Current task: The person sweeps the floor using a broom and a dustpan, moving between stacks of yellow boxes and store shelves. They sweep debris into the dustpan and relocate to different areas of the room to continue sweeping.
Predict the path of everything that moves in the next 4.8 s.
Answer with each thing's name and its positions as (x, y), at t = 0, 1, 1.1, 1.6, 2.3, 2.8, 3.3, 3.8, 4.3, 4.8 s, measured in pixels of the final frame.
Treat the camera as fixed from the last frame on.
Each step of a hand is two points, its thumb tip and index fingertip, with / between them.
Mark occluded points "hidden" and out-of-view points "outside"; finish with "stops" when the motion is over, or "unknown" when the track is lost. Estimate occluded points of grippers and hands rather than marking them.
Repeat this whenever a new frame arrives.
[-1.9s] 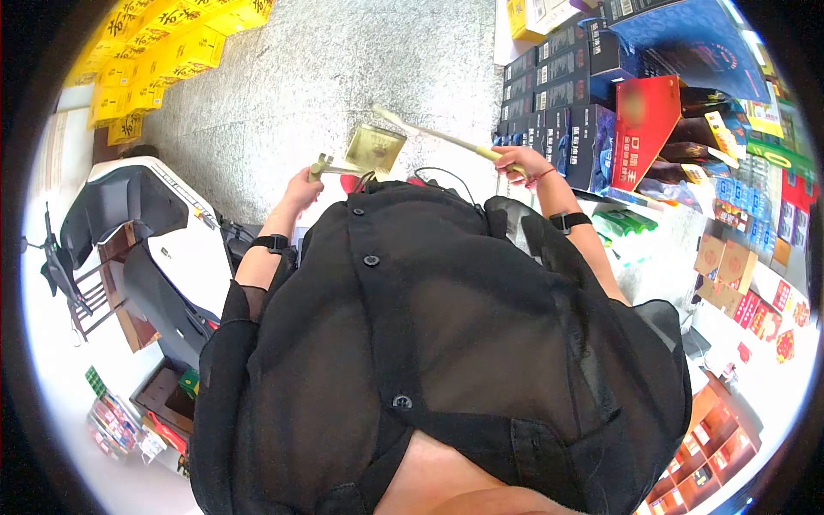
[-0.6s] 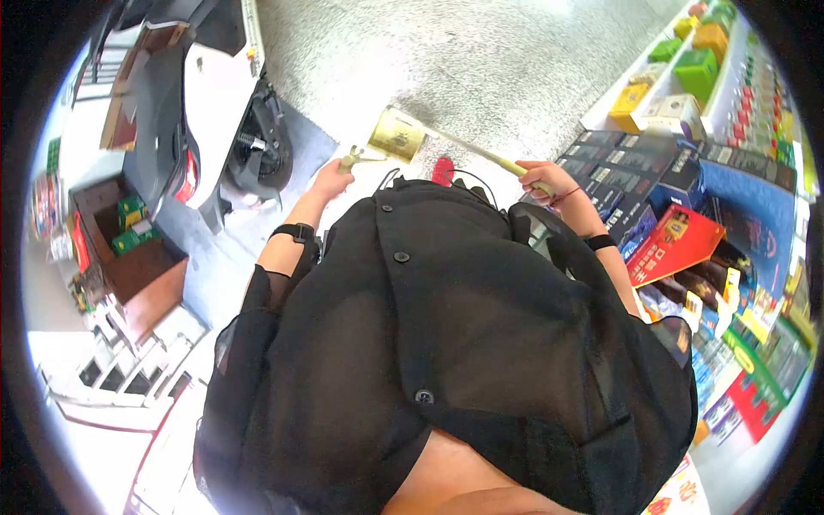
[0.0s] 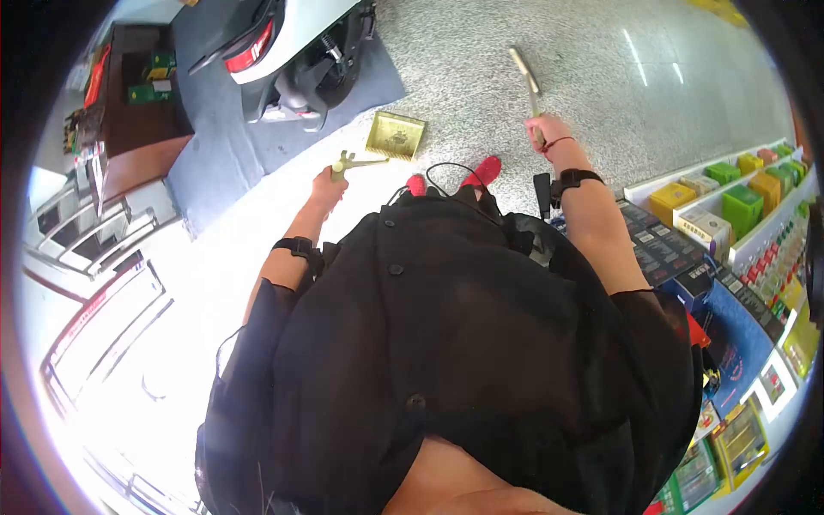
olive-green long-handled dustpan: (394, 136) (338, 177) (333, 182) (335, 192) (371, 219) (384, 237) (378, 249) (356, 257) (326, 278) (299, 279)
pale green broom: (532, 97) (428, 133) (436, 121) (393, 183) (479, 248) (515, 290) (440, 291) (452, 311) (432, 317) (329, 310)
left hand: (345, 184)/(342, 176) (305, 222)/(304, 212) (302, 227)/(301, 217) (301, 240)/(301, 229) (320, 242)/(318, 231) (329, 259)/(327, 249) (331, 273)/(330, 265) (309, 277)/(309, 269) (285, 288)/(287, 280) (278, 293)/(279, 282)
right hand: (527, 120)/(532, 125) (471, 168)/(469, 160) (458, 151)/(461, 148) (416, 224)/(416, 210) (504, 308)/(510, 281) (500, 302)/(503, 308) (455, 321)/(456, 311) (463, 357)/(472, 335) (426, 332)/(429, 336) (354, 337)/(355, 328)

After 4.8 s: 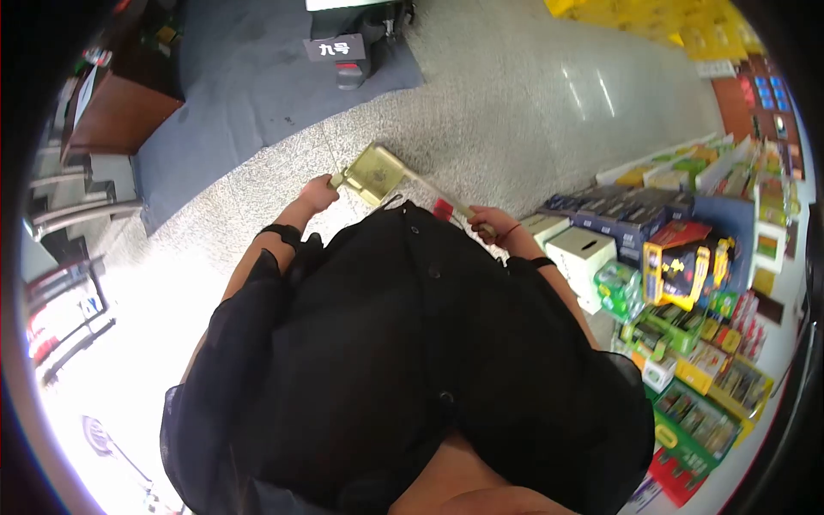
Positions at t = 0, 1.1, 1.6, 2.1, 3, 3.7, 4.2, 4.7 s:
olive-green long-handled dustpan: (372, 175) (338, 171) (327, 159) (245, 164) (210, 108) (211, 65) (197, 36) (196, 34)
pale green broom: (434, 191) (488, 122) (387, 125) (295, 115) (267, 60) (245, 28) (236, 14) (231, 17)
left hand: (336, 196)/(334, 186) (320, 199)/(314, 194) (315, 185)/(310, 184) (234, 194)/(233, 192) (195, 136)/(197, 134) (189, 82)/(192, 81) (182, 52)/(188, 48) (183, 46)/(191, 43)
right hand: (470, 220)/(465, 214) (503, 131)/(507, 133) (439, 122)/(430, 124) (337, 99)/(335, 99) (279, 62)/(285, 60) (278, 15)/(277, 18) (241, 18)/(247, 16) (222, 32)/(227, 32)

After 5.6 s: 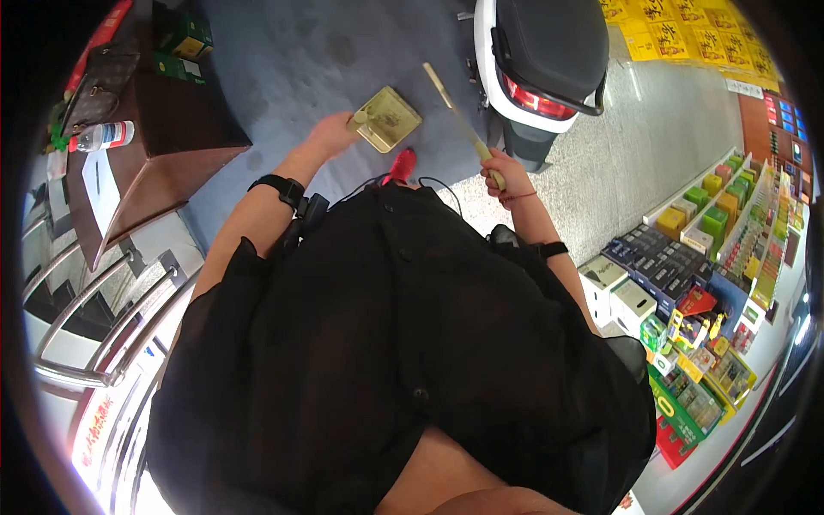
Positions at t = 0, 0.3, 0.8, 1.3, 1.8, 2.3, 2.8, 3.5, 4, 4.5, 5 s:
olive-green long-handled dustpan: (385, 120) (402, 85) (406, 74) (382, 43) outside outside outside outside outside outside outside
pale green broom: (465, 126) (478, 94) (468, 91) (454, 46) (429, 6) (382, 9) outside outside outside outside outside
left hand: (356, 134)/(355, 119) (374, 106)/(373, 97) (386, 81)/(385, 72) (352, 48)/(355, 40) (327, 13)/(332, 10) (320, 8)/(326, 5) (319, 1)/outside outside outside outside outside
right hand: (483, 162)/(484, 154) (471, 116)/(476, 115) (499, 121)/(500, 119) (488, 79)/(485, 78) (422, 25)/(429, 25) (393, 31)/(400, 33) (437, 12)/(442, 20) outside/(458, 3) outside outside outside

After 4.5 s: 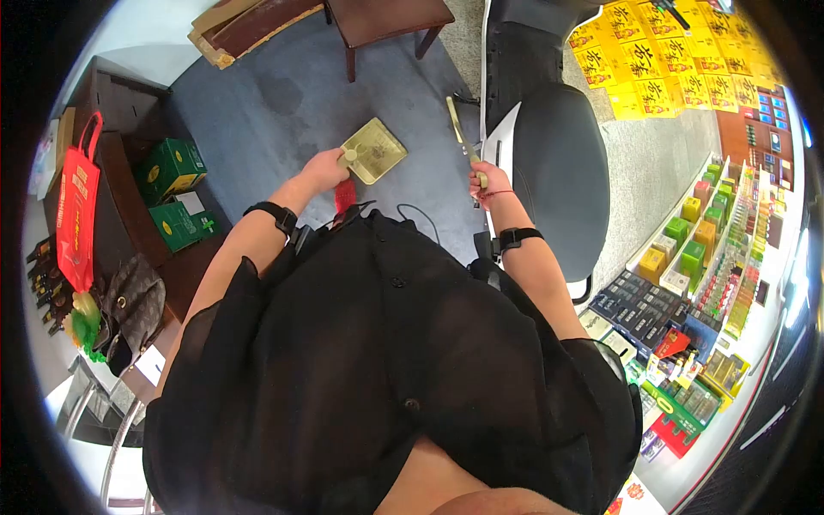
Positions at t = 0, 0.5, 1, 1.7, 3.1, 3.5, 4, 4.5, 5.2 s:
olive-green long-handled dustpan: (372, 151) (345, 126) (349, 116) (378, 89) (359, 107) (323, 108) (267, 110) (253, 120) (257, 100)
pale green broom: (465, 145) (413, 142) (429, 115) (460, 69) (432, 78) (378, 94) (312, 43) (283, 86) (277, 26)
left hand: (345, 172)/(347, 160) (327, 143)/(330, 133) (324, 131)/(325, 123) (351, 120)/(347, 111) (326, 135)/(323, 129) (299, 132)/(295, 129) (249, 147)/(247, 142) (235, 163)/(233, 157) (221, 149)/(221, 144)
right hand: (473, 163)/(476, 165) (433, 176)/(433, 170) (467, 144)/(464, 138) (468, 98)/(464, 92) (445, 99)/(449, 98) (424, 98)/(415, 96) (348, 45)/(352, 43) (306, 95)/(310, 92) (305, 34)/(306, 32)

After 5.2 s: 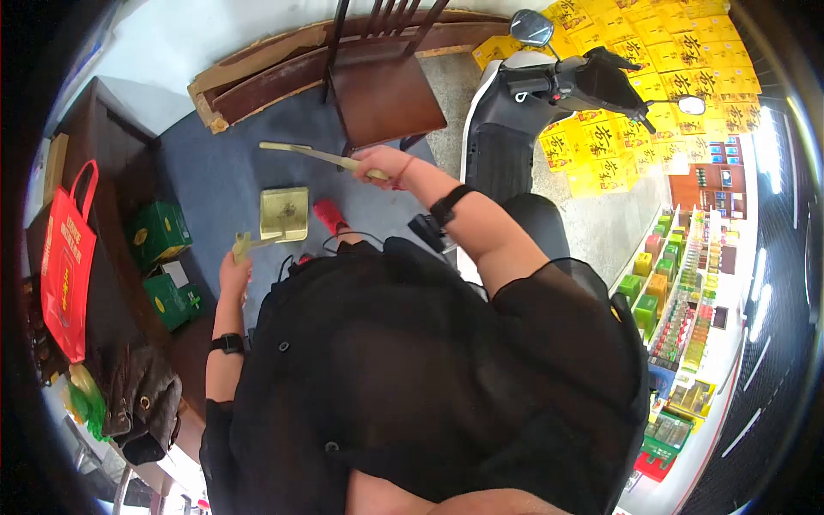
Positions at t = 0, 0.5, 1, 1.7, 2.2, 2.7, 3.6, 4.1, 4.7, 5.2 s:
olive-green long-handled dustpan: (283, 215) (285, 178) (278, 160) (273, 146) (252, 169) (221, 195) (178, 222) (167, 249) (162, 250) (151, 222)
pale green broom: (323, 156) (327, 136) (327, 109) (316, 91) (294, 104) (252, 130) (192, 141) (175, 201) (148, 172) (134, 136)
left hand: (247, 262)/(245, 254) (249, 229)/(248, 224) (251, 208)/(247, 204) (252, 195)/(247, 194) (242, 212)/(234, 211) (212, 240)/(207, 239) (174, 265)/(173, 265) (176, 282)/(173, 281) (173, 284)/(170, 282) (162, 273)/(162, 276)
right hand: (355, 178)/(349, 168) (333, 161)/(335, 157) (373, 111)/(361, 111) (341, 110)/(337, 108) (342, 90)/(328, 95) (280, 138)/(276, 135) (221, 134)/(222, 126) (201, 200)/(198, 198) (168, 157)/(173, 150) (141, 136)/(144, 133)

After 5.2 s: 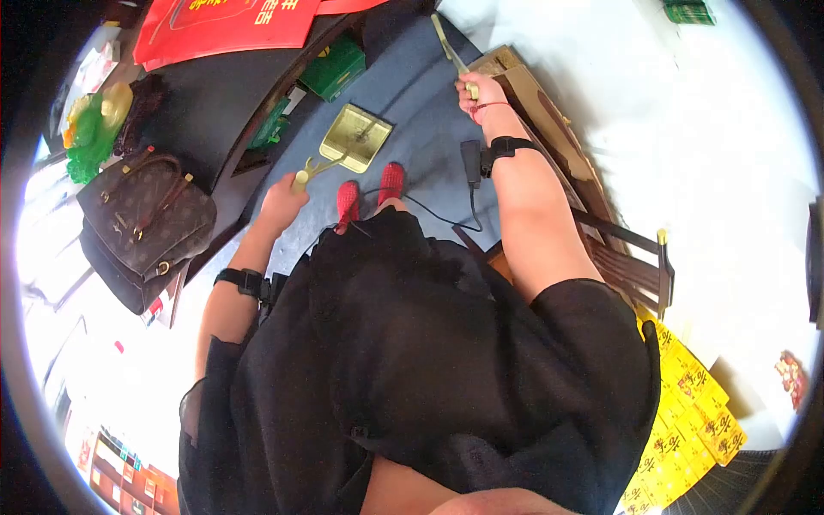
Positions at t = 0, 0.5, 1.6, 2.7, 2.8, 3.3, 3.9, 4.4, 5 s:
olive-green long-handled dustpan: (354, 139) (371, 131) (369, 139) (343, 158) (347, 154) (358, 147) (346, 156) (339, 165) (338, 161)
pale green broom: (457, 61) (437, 126) (445, 135) (588, 213) (630, 206) (694, 174) (605, 225) (503, 245) (396, 187)
left hand: (304, 195)/(299, 186) (320, 182)/(316, 171) (316, 176)/(314, 163) (293, 186)/(294, 176) (296, 191)/(295, 181) (303, 196)/(302, 183) (296, 195)/(297, 184) (288, 195)/(289, 186) (284, 194)/(286, 184)
right hand: (459, 75)/(463, 76) (458, 183)/(455, 161) (453, 187)/(452, 164) (675, 352)/(664, 305) (709, 337)/(699, 294) (749, 280)/(746, 250) (624, 401)/(645, 360) (539, 400)/(555, 359) (391, 241)/(402, 218)

